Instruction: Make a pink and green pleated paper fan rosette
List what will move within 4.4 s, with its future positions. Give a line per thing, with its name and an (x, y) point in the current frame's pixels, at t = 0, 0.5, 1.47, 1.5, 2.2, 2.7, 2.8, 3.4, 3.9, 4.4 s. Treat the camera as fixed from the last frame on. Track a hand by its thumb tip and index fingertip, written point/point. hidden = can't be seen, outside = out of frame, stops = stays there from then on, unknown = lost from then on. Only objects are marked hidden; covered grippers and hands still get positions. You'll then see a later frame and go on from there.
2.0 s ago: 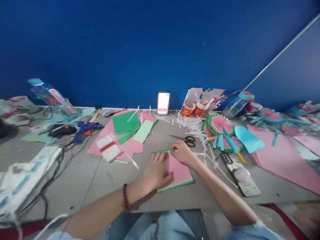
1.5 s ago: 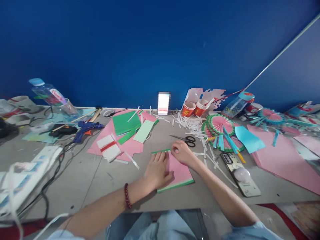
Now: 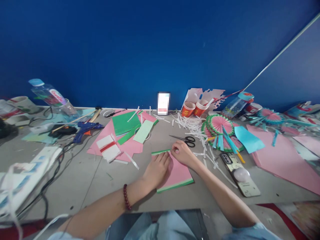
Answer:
pink paper sheet with green edge strips: (174, 171) (176, 174) (178, 177) (178, 177) (178, 177) (181, 178) (181, 178) (184, 175) stops
left hand: (166, 166)/(171, 158) (169, 171)/(172, 162) (169, 172)/(172, 165) (169, 172)/(172, 165) (170, 172)/(172, 165) (170, 174)/(173, 167) (170, 174)/(173, 167) (173, 178)/(175, 169) (173, 179)/(174, 176) (171, 182)/(172, 180)

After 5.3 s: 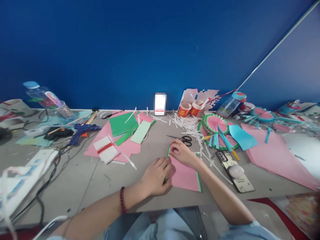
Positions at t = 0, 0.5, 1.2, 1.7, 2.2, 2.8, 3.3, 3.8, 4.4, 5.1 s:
pink paper sheet with green edge strips: (183, 172) (183, 172) (183, 172) (183, 171) (183, 171) (183, 171) (182, 171) (182, 171) (176, 172) (173, 171)
left hand: (170, 180)/(174, 166) (170, 179)/(174, 165) (170, 179)/(171, 169) (171, 179)/(171, 169) (171, 180)/(172, 168) (171, 179)/(173, 171) (167, 171)/(174, 162) (165, 169)/(175, 159) (168, 158)/(168, 153) (165, 155)/(165, 161)

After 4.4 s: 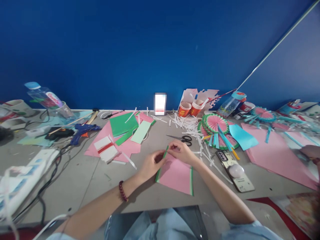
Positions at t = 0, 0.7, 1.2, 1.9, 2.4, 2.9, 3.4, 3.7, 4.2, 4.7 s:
pink paper sheet with green edge strips: (176, 171) (173, 171) (172, 176) (170, 153) (175, 152) (175, 151) (173, 151) (172, 150) stops
left hand: (168, 158)/(168, 153) (165, 155)/(165, 161) (165, 154)/(160, 163) (150, 144)/(147, 154) (154, 146)/(155, 156) (154, 147)/(157, 158) (159, 149)/(156, 159) (158, 149)/(155, 159) (160, 150)/(155, 159) (157, 148)/(154, 156)
right hand: (168, 150)/(169, 151) (172, 148)/(172, 150) (169, 152)/(168, 154) (178, 143)/(176, 139) (183, 137)/(185, 139) (182, 138)/(184, 140) stops

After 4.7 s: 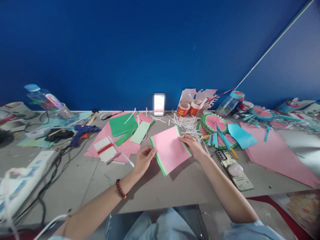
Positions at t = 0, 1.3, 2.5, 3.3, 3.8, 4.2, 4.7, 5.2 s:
pink paper sheet with green edge strips: (170, 150) (163, 142) stops
left hand: (156, 148)/(154, 156) (152, 152)/(158, 145) (156, 153)/(160, 149) (159, 153)/(161, 150) (159, 153)/(159, 153) stops
right hand: (179, 138)/(181, 140) (180, 148)/(171, 140) (177, 143)/(175, 138) (171, 151)/(169, 146) (174, 150)/(172, 151) (176, 148)/(175, 149) stops

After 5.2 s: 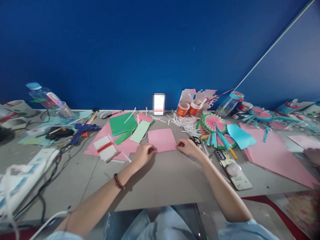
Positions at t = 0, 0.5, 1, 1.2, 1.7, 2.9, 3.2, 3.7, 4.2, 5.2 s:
pink paper sheet with green edge strips: (162, 140) (162, 140) (162, 140) (162, 140) (161, 140) (162, 140) (162, 141) (162, 141) (163, 140) (165, 156)
left hand: (157, 151)/(156, 151) (157, 151)/(156, 150) (157, 151)/(157, 150) (156, 151)/(157, 151) (158, 151)/(157, 152) (153, 154)/(156, 155) (153, 163)/(157, 157) (153, 164)/(157, 156) (155, 162)/(160, 156) (154, 144)/(152, 153)
right hand: (178, 148)/(177, 148) (179, 148)/(177, 149) (178, 147)/(176, 148) (183, 146)/(177, 146) (175, 148)/(173, 150) (174, 148)/(175, 149) (174, 148)/(174, 149) (175, 148)/(175, 149) (174, 150)/(173, 151) (172, 152)/(169, 153)

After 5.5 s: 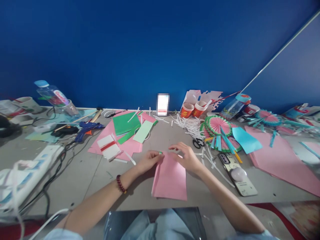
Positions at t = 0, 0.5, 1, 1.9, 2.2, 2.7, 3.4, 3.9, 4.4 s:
pink paper sheet with green edge strips: (170, 177) (168, 182) (166, 183) (163, 186) (160, 182) (163, 182) (163, 181) (165, 180) (165, 180)
left hand: (165, 155)/(159, 163) (166, 158)/(157, 165) (164, 157)/(156, 163) (166, 158)/(155, 163) (161, 155)/(159, 159) (166, 156)/(153, 161) (165, 156)/(157, 164) (164, 156)/(162, 166) (165, 156)/(160, 165)
right hand: (171, 153)/(168, 150) (164, 155)/(164, 157) (166, 150)/(165, 155) (164, 156)/(164, 158) (165, 152)/(165, 156) (168, 147)/(169, 157) (165, 152)/(165, 155) (168, 147)/(170, 155) (165, 153)/(167, 156)

